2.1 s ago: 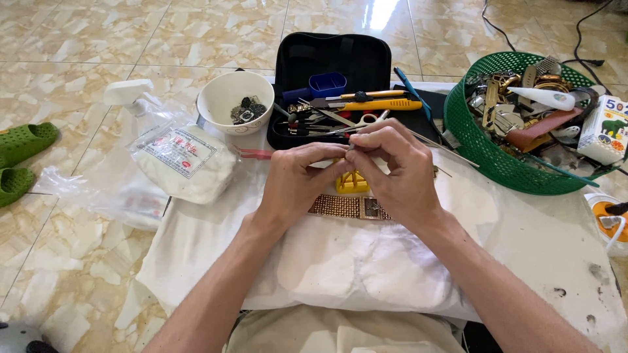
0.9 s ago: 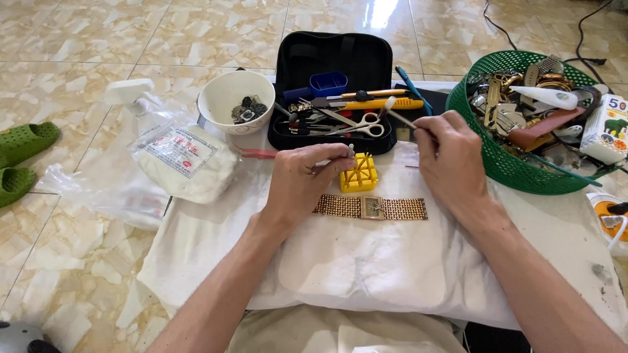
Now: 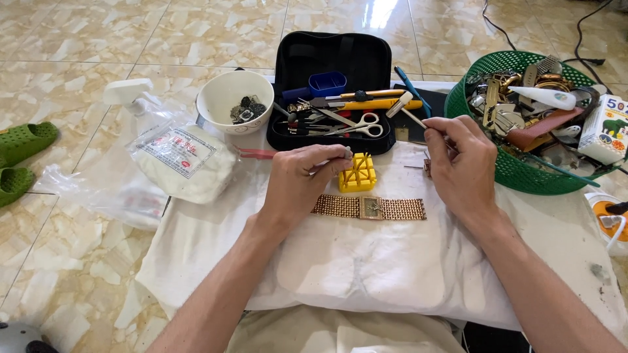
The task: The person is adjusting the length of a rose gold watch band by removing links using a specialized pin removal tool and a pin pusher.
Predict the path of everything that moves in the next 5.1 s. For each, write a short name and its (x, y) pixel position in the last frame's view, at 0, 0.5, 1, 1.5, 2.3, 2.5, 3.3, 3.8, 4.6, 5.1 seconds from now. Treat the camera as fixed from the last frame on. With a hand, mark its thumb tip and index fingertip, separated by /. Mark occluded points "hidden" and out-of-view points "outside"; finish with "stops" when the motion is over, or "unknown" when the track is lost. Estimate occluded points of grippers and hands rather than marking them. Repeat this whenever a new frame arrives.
small watchmaker's hammer: (412, 116) (394, 129) (382, 125) (377, 129) (377, 126) (386, 121) (372, 127) (377, 126) (373, 126) (379, 119)
right hand: (433, 131)/(424, 122) (410, 136)/(403, 130) (398, 127)/(391, 123) (392, 132)/(389, 126) (397, 128)/(391, 122) (403, 126)/(395, 118) (391, 134)/(386, 126) (396, 133)/(388, 125) (393, 135)/(388, 128) (397, 128)/(392, 116)

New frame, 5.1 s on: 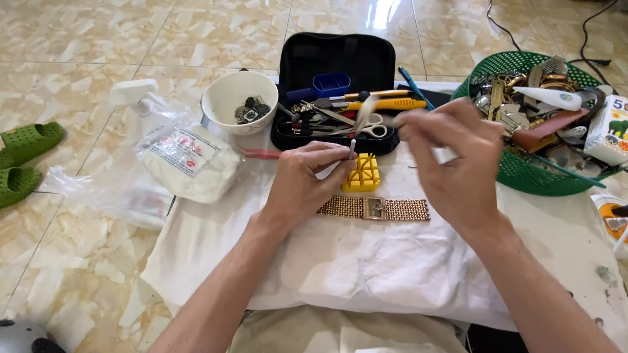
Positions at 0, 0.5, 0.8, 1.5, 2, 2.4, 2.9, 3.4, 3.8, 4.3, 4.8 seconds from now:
small watchmaker's hammer: (385, 120) (390, 122) (404, 139) (394, 139) stops
yellow band holder block: (361, 174) (361, 174) (361, 174) (361, 174) (361, 174) (361, 174) (361, 174) (361, 174) (361, 174) (342, 146) (336, 126)
silver pin punch: (352, 147) (350, 148) (338, 137) (340, 114) (338, 114) (341, 113) (392, 141) (417, 123) (414, 157) stops
left hand: (349, 167)/(353, 148) (349, 167)/(355, 157) (349, 156)/(348, 144) (351, 125)/(355, 118) (349, 127)/(351, 124) (347, 129)/(350, 130) (371, 145)/(374, 140) (376, 155)/(379, 148) (362, 147)/(364, 142) (320, 118)/(323, 115) (337, 137)/(337, 115)
right hand: (401, 129)/(396, 116) (409, 134)/(405, 120) (423, 143)/(418, 137) (371, 153)/(374, 150) (376, 162)/(376, 164) (399, 168)/(400, 163) (397, 153)/(395, 144) (413, 132)/(418, 137) (386, 170)/(395, 146) (347, 167)/(355, 139) (384, 148)/(381, 137)

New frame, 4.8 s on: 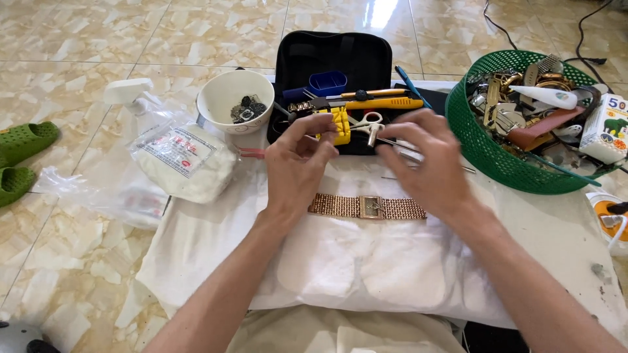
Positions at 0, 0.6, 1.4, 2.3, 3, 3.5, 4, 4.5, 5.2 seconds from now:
rose gold watch: (370, 207) (370, 207) (370, 207) (372, 198) (369, 186) (372, 190) (365, 187) stops
left hand: (335, 137)/(334, 115) (386, 160)/(393, 127) (352, 238)/(361, 181) (319, 206)/(323, 188) (369, 205)/(366, 178) (375, 203)/(368, 177) (368, 199)/(361, 175) stops
right hand: (382, 148)/(378, 137) (391, 159)/(395, 147) (428, 192)/(429, 189) (419, 215)/(413, 206) (416, 196)/(419, 195) (401, 187)/(402, 182) (423, 185)/(420, 176) (427, 199)/(415, 177) (428, 198)/(420, 180)

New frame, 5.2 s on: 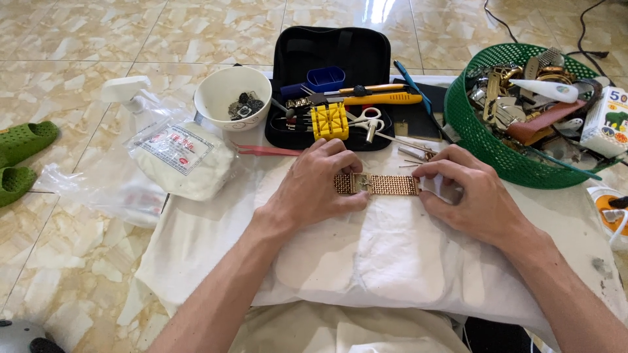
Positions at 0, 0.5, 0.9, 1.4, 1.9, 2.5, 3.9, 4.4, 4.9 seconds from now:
rose gold clasp piece: (430, 156) (430, 156) (430, 156) (430, 156) (430, 156) (430, 156) (430, 155) (435, 160) (427, 177)
labeled plastic bag with white contents: (182, 156) (182, 156) (171, 158) (169, 158) (169, 156) (164, 157) (154, 167) hidden hidden
left hand: (366, 196)/(358, 171) (369, 188)/(360, 160) (285, 171)/(295, 167) (289, 193)/(290, 176) (295, 197)/(292, 185) (292, 199)/(288, 182) (384, 196)/(379, 173) (388, 195)/(381, 177) (400, 197)/(387, 172)
right hand: (424, 195)/(416, 177) (423, 198)/(412, 172) (414, 199)/(409, 179) (411, 199)/(407, 180) (413, 195)/(409, 178) (408, 197)/(406, 176) (432, 161)/(437, 155) (445, 168)/(447, 164) (437, 183)/(427, 161)

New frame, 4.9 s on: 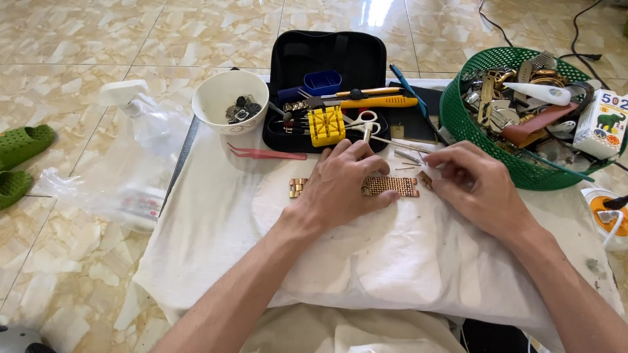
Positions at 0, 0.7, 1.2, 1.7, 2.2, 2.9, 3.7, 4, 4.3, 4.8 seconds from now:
rose gold watch: (363, 185) (363, 185) (366, 188) (331, 188) (379, 187) stops
left hand: (399, 199)/(385, 174) (398, 197)/(385, 173) (401, 192)/(394, 169) (415, 184)/(418, 176) (407, 204)/(408, 177) (410, 197)/(406, 178) stops
right hand: (435, 185)/(426, 163) (436, 184)/(436, 173) (432, 188)/(438, 182) (431, 190)/(429, 178) (433, 189)/(426, 181) (422, 189)/(424, 184) (428, 188)/(424, 180) (425, 196)/(420, 185) (432, 203)/(429, 187) (427, 201)/(426, 180)

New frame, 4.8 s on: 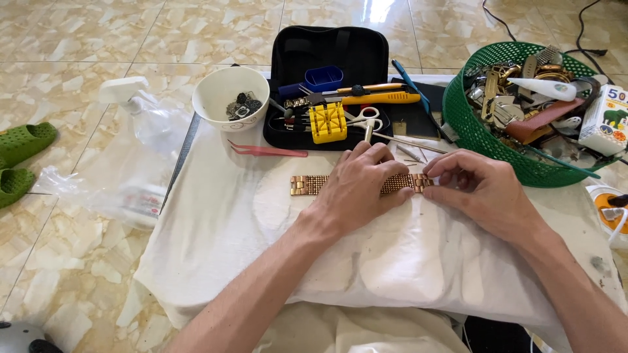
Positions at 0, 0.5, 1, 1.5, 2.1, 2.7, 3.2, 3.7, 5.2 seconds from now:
rose gold watch: (380, 183) (380, 184) (375, 186) (370, 184) (370, 183) (370, 183) (363, 183) (361, 183) (380, 179)
left hand: (412, 193)/(407, 172) (412, 193)/(409, 172) (409, 193)/(412, 183) (412, 193)/(418, 189) (411, 196)/(424, 192) (403, 195)/(424, 188) (345, 187)/(346, 158) (371, 195)/(364, 169) (401, 192)/(398, 171)
right hand: (428, 197)/(427, 176) (435, 191)/(432, 181) (436, 191)/(431, 177) (436, 185)/(434, 176) (446, 189)/(433, 172) (442, 182)/(437, 168) (427, 189)/(421, 167) (423, 195)/(417, 175) (418, 186)/(415, 175)

